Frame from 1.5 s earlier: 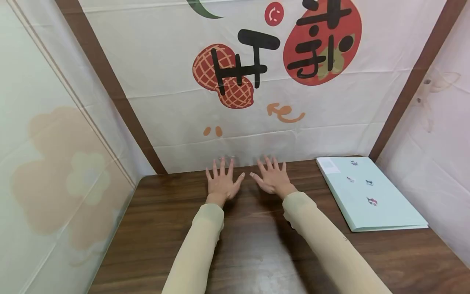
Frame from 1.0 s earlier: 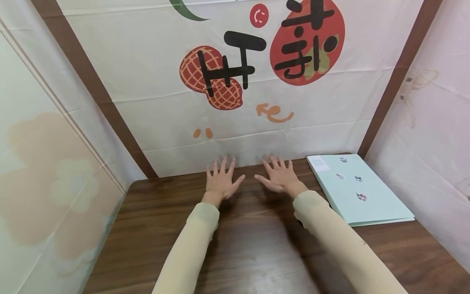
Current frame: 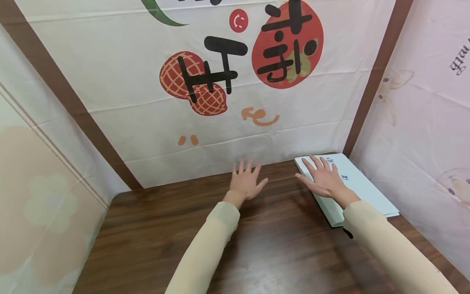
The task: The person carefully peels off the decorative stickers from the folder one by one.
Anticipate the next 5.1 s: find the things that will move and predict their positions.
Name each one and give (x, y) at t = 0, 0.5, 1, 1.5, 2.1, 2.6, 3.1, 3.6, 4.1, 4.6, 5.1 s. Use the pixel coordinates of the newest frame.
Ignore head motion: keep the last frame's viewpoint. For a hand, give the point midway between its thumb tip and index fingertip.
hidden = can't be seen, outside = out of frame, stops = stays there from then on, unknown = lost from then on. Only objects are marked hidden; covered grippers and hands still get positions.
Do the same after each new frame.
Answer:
mint green folder: (347, 188) (347, 188) (347, 188) (347, 188) (338, 185) (337, 184) (336, 185) (336, 188) (327, 184) (319, 184) (315, 189)
left hand: (255, 170) (278, 174) unknown
right hand: (289, 166) (308, 169) (321, 171) (334, 177) (345, 186) (345, 189) (345, 191) (343, 194) (335, 191) (327, 191) (322, 196)

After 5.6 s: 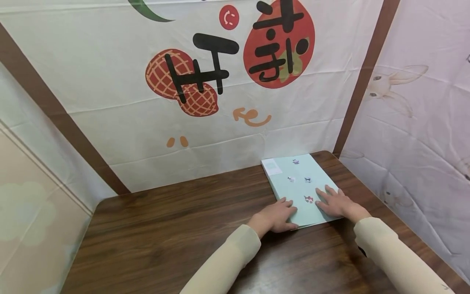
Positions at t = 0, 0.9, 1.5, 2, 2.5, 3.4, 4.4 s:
mint green folder: (300, 189) (291, 194) (282, 194) (279, 195) (271, 196) (262, 202) (254, 205)
left hand: (288, 218) (277, 224) (268, 223) (262, 227) (254, 227) unknown
right hand: (307, 196) (298, 203) (289, 203) (285, 206) (279, 207) (270, 215) (261, 220)

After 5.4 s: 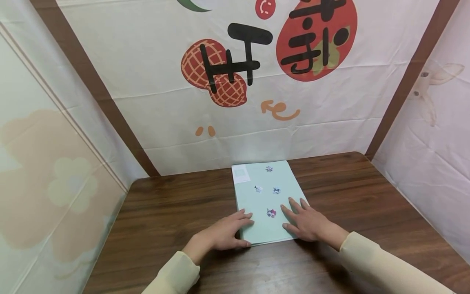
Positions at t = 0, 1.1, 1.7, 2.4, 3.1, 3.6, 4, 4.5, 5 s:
mint green folder: (267, 200) (258, 202) (258, 203) (253, 205) stops
left hand: (243, 233) (231, 234) (228, 234) (224, 237) (223, 210) (226, 197) stops
right hand: (273, 215) (263, 217) (263, 219) (259, 221) stops

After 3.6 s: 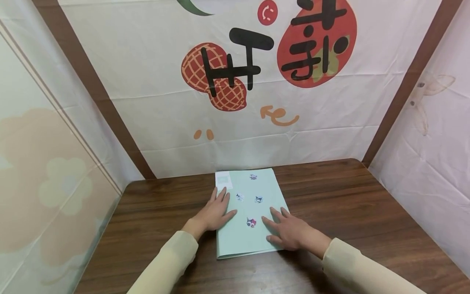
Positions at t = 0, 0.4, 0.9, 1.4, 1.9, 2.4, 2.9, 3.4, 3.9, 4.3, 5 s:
right hand: (256, 228) (255, 227) (256, 228) (255, 228) (252, 221) (244, 179) (245, 177) stops

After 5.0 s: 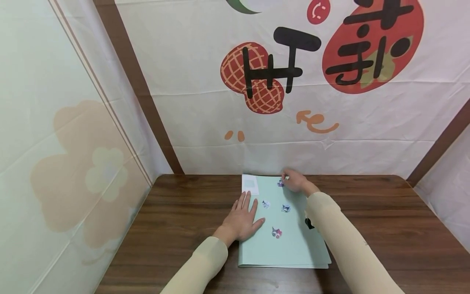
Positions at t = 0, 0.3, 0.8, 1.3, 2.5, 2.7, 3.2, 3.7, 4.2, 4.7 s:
purple and white cartoon sticker: (281, 183) (281, 183) (286, 184) (306, 190) (371, 202) stops
right hand: (273, 179) (274, 179) (278, 180) (298, 184) (362, 200) (362, 201) (362, 200) (359, 201) (356, 200) (332, 192)

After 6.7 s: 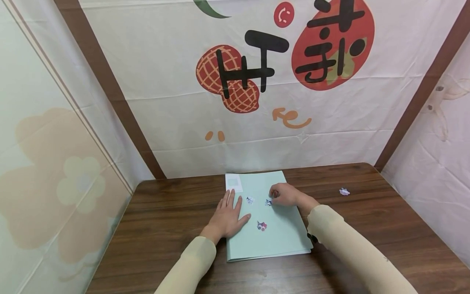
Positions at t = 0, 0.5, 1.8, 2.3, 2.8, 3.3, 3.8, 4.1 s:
blue and white cartoon sticker: (269, 202) (268, 202) (269, 201) (270, 200) (272, 199) (279, 196) (297, 192) (309, 191)
right hand: (261, 199) (262, 199) (263, 197) (264, 195) (265, 196) (272, 194) (290, 190) (302, 190)

